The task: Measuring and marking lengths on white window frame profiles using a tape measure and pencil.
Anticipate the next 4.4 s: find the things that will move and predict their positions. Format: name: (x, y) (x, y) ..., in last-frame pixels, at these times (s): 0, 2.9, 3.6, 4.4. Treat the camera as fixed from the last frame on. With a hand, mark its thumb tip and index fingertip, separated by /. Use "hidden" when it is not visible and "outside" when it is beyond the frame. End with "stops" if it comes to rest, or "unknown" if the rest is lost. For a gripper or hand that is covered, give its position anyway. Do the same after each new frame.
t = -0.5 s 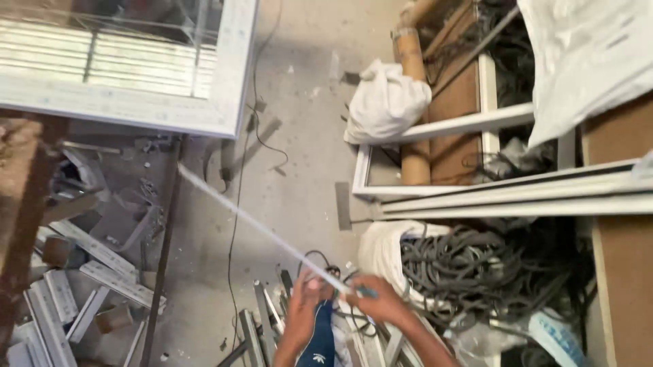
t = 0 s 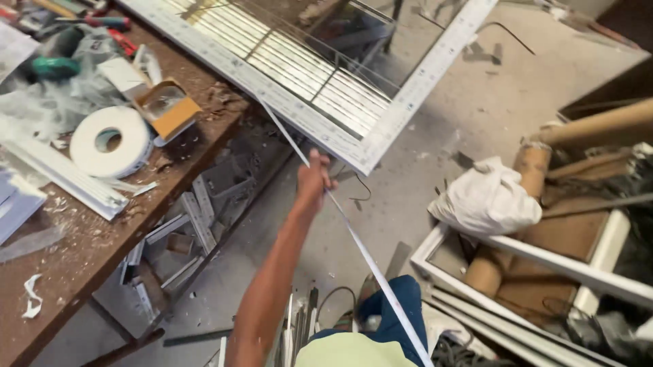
long thin white strip: (347, 224) (183, 58) (174, 31) (180, 39)
left hand: (315, 152)/(329, 164) (205, 61)/(206, 62) (206, 61)/(204, 63) (250, 97)/(254, 102)
right hand: (431, 332)/(435, 337) (344, 187)/(350, 193) (305, 140)/(312, 159) (318, 138)/(324, 150)

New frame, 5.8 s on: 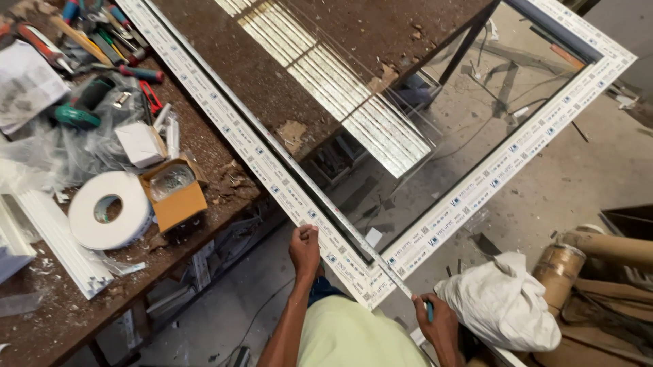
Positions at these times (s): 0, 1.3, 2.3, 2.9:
long thin white strip: (278, 149) (307, 187) (240, 110) (273, 98)
teal marking pen: (430, 311) (431, 316) (406, 328) (426, 249)
left hand: (315, 227)/(311, 227) (378, 255)/(380, 250) (361, 268)/(365, 266) (298, 212)/(278, 208)
right hand: (415, 296)/(420, 301) (418, 297)/(423, 302) (400, 317)/(402, 317) (420, 237)/(423, 239)

